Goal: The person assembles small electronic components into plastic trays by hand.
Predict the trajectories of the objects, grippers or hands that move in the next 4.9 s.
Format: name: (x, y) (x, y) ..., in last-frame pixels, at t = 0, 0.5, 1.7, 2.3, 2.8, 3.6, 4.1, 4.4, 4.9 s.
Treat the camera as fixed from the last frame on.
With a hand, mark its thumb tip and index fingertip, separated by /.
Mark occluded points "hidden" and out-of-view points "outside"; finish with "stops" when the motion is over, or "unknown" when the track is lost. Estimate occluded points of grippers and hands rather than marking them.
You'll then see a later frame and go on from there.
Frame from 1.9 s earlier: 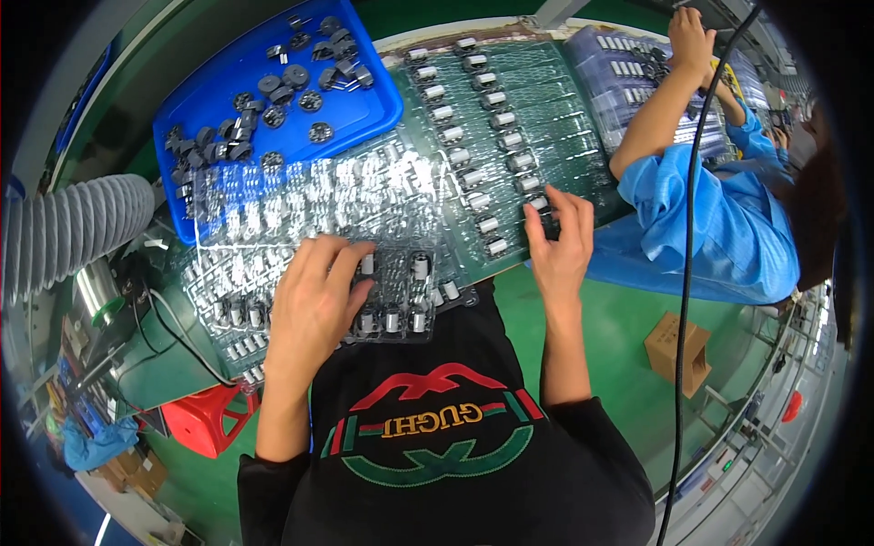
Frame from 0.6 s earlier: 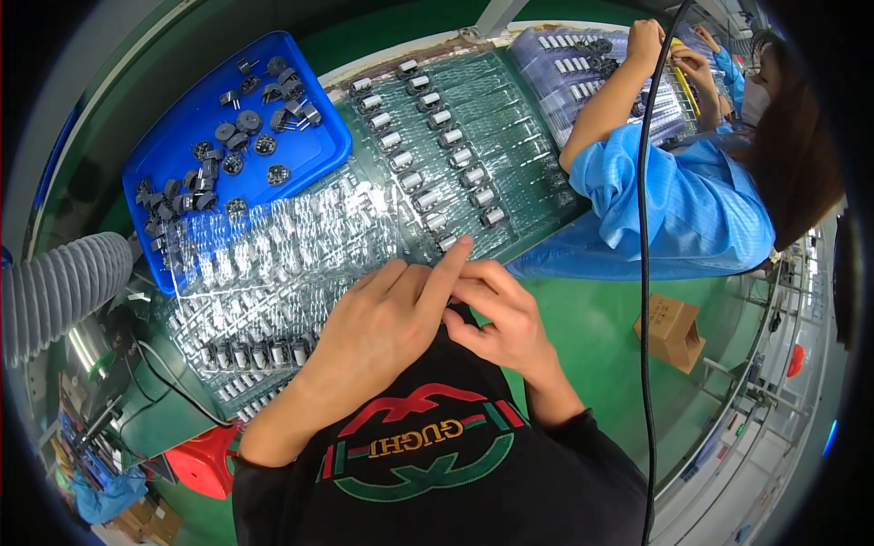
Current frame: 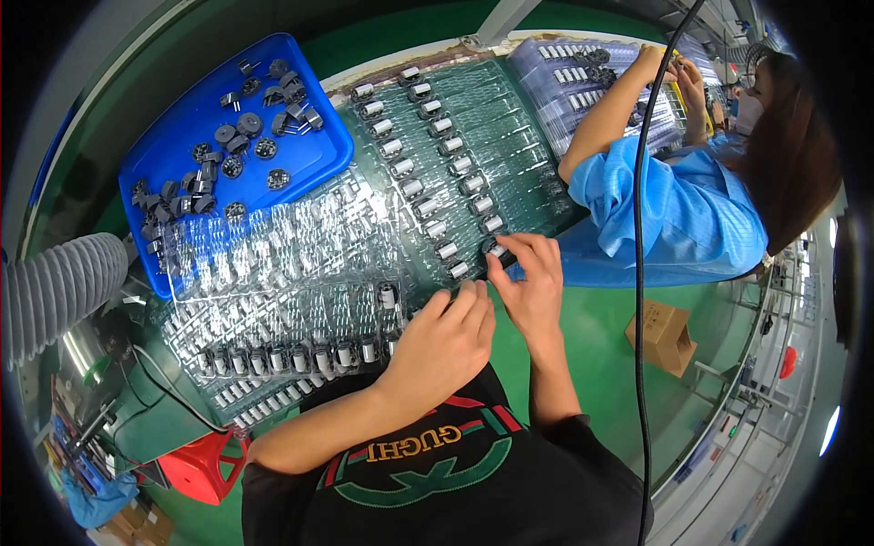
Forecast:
black and white electronic component: (386, 295) (386, 295) (386, 295) (389, 297) (391, 296) (385, 301) (395, 320) (382, 302) (388, 325)
left hand: (474, 331)/(475, 296) (478, 319)/(472, 291) (479, 325)/(480, 288) (381, 318)/(384, 288) (386, 312)/(384, 285) (379, 322)/(378, 285) (380, 338)/(382, 292) (389, 329)/(376, 273) (367, 342)/(369, 284)
right hand: (496, 259)/(504, 238) (494, 256)/(502, 240) (498, 249)/(517, 226) (491, 248)/(517, 218) (432, 275)/(443, 250) (398, 316)/(396, 289) (408, 327)/(391, 300) (426, 326)/(425, 300) (407, 331)/(413, 310)

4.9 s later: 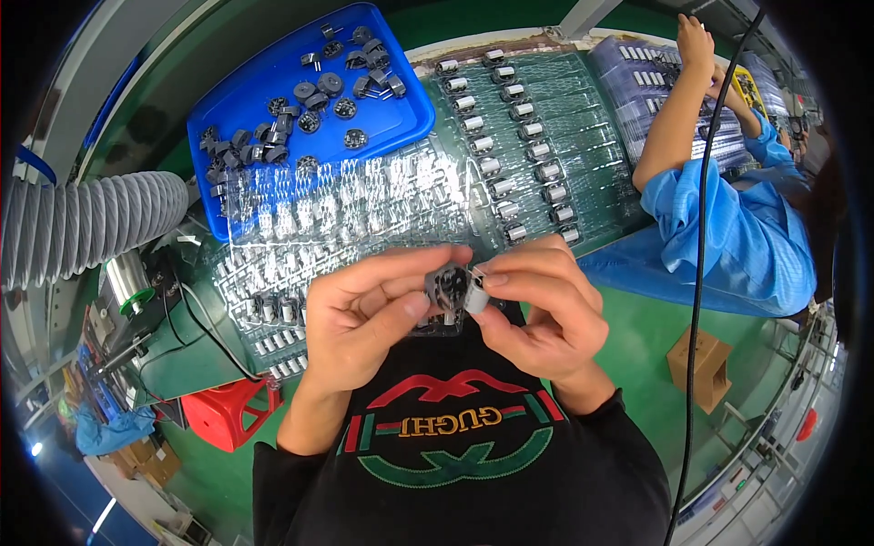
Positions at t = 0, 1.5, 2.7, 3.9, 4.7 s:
black and white electronic component: (453, 288) (449, 270) (535, 51) (515, 50) (515, 50)
black and white electronic component: (448, 318) (448, 318) (448, 318) (448, 318) (428, 330)
left hand: (425, 306)/(438, 246) (425, 290)/(427, 238) (326, 311)/(331, 288) (304, 314)/(302, 296) (375, 320)/(371, 296)
right hand: (468, 301)/(481, 277) (446, 308)/(451, 249) (534, 49)/(527, 41) (456, 238)/(454, 221) (436, 341)/(430, 317)

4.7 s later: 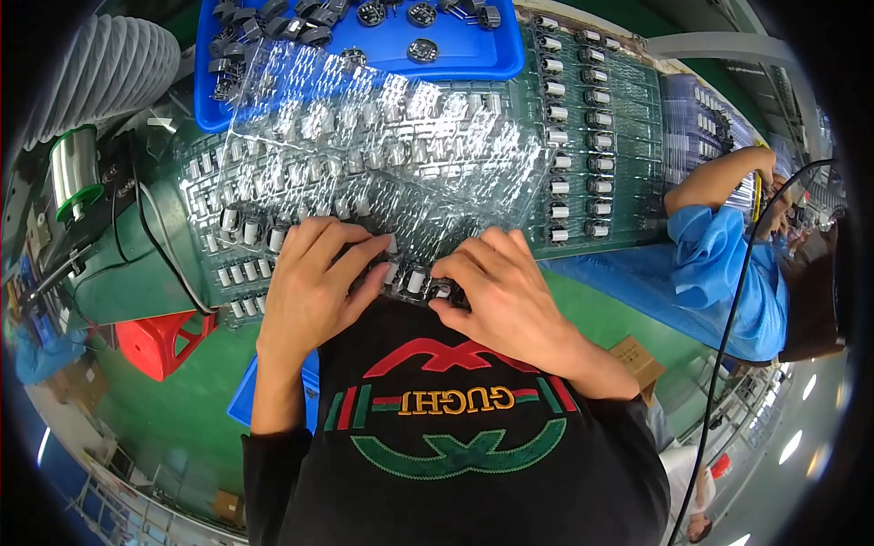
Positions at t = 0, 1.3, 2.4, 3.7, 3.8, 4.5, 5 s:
black and white electronic component: (442, 289) (611, 66) (617, 63) stops
black and white electronic component: (417, 281) (417, 281) (464, 292) (609, 82) (609, 83) (619, 82) (619, 82)
black and white electronic component: (391, 273) (391, 273) (391, 273) (391, 273) (391, 273) (415, 263) (494, 188)
left hand: (378, 265)/(384, 237) (375, 265)/(378, 235) (384, 295)/(378, 230) (386, 294)/(376, 228) (386, 294)/(376, 229) (389, 283)/(378, 216) (383, 282)/(368, 216)
right hand: (443, 302)/(446, 275) (609, 56)/(610, 67) (465, 307)/(472, 285) (608, 74)/(608, 86) (614, 76)/(610, 87) (412, 284)/(417, 255) (494, 203)/(494, 170)

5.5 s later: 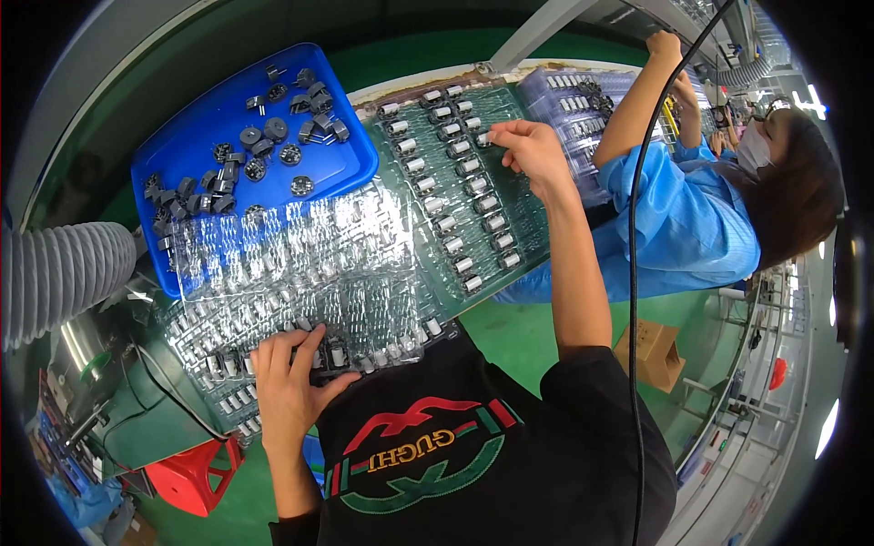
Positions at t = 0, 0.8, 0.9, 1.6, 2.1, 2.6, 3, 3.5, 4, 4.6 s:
black and white electronic component: (337, 356) (337, 356) (336, 344) (395, 239) (488, 156) stops
black and white electronic component: (344, 366) (344, 366) hidden hidden hidden hidden (318, 352) (317, 344) (511, 170) hidden
left hand: (351, 375)/(317, 330) (348, 369)/(320, 316) (346, 367)/(320, 313) (342, 367)/(312, 320) (344, 366)/(319, 320) (347, 379)/(322, 334) (296, 385)/(239, 334) (287, 381)/(241, 336) (288, 378)/(247, 337) (278, 375)/(208, 338)
right hand: (490, 135)/(488, 133) (364, 319)/(364, 299) (342, 352)/(346, 332) (388, 251)/(388, 228) (488, 149)/(492, 149) (495, 151)/(499, 142) (324, 355)/(320, 339) (324, 346)/(321, 327) (511, 162)/(519, 159) (523, 154)/(528, 155)

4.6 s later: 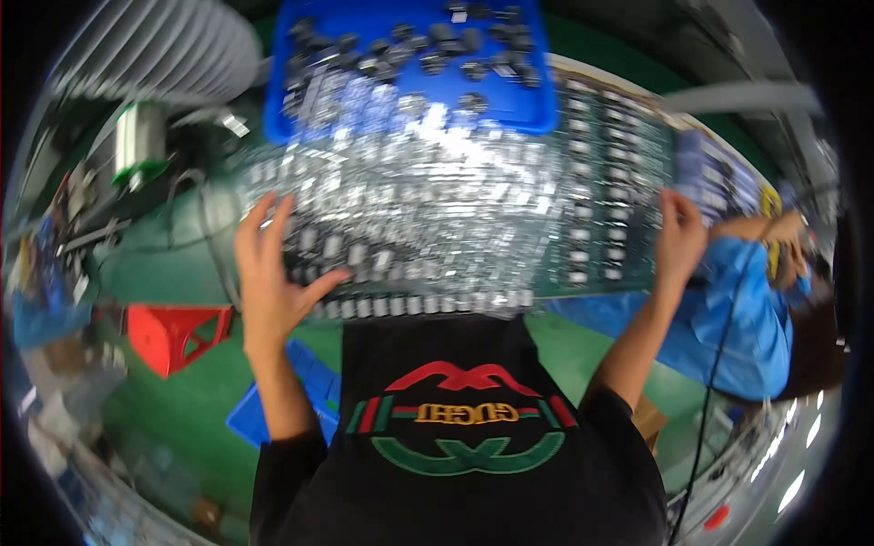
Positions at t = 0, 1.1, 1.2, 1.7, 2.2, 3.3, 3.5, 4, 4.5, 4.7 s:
black and white electronic component: (382, 259) (488, 218) (564, 207) (631, 208) hidden (633, 214) stops
black and white electronic component: (356, 254) (356, 254) (356, 254) (356, 254) hidden (429, 202) (577, 222) (638, 227) (652, 225) (659, 239)
left hand: (340, 273)/(288, 200) (351, 264)/(279, 195) (340, 268)/(267, 203) (327, 256)/(266, 195) (352, 255)/(283, 191) (389, 474)/(363, 527) (431, 513)/outside outside (294, 545)/(314, 526) (316, 409)/(305, 388)
right hand: (656, 189)/(657, 192) (490, 230)/(499, 202) (565, 221)/(574, 200) (638, 208)/(636, 208) (620, 208)/(623, 198) (418, 218)/(439, 187) (569, 225)/(587, 211) (644, 226)/(646, 221) (657, 222)/(655, 220) (664, 230)/(657, 228)

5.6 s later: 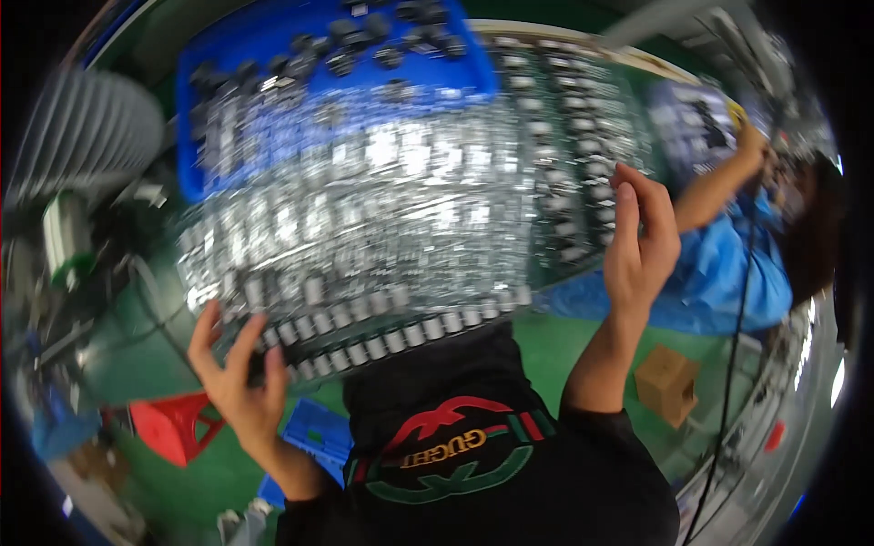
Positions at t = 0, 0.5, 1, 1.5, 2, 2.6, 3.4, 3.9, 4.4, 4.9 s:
black and white electronic component: (313, 291) (312, 272) (315, 283) (613, 219) (620, 207) hidden hidden (623, 210) stops
black and white electronic component: (255, 291) (255, 291) (255, 291) (255, 291) (255, 291) (255, 291) (537, 240) (644, 225) (622, 230) (620, 235)
left hand: (267, 352)/(252, 317) (291, 348)/(283, 306) (291, 349)/(282, 308) (272, 349)/(260, 305) (272, 346)/(258, 302) (300, 349)/(285, 304) (288, 349)/(272, 314) (274, 346)/(257, 302) stops
right hand: (618, 185)/(616, 168) (312, 276)/(315, 255) (323, 292)/(311, 252) (603, 242)/(613, 212) (619, 205)/(622, 206) (436, 224)/(439, 212) (256, 283)/(254, 245) (633, 223)/(640, 213) (621, 224)/(620, 229) (622, 210)/(623, 206)

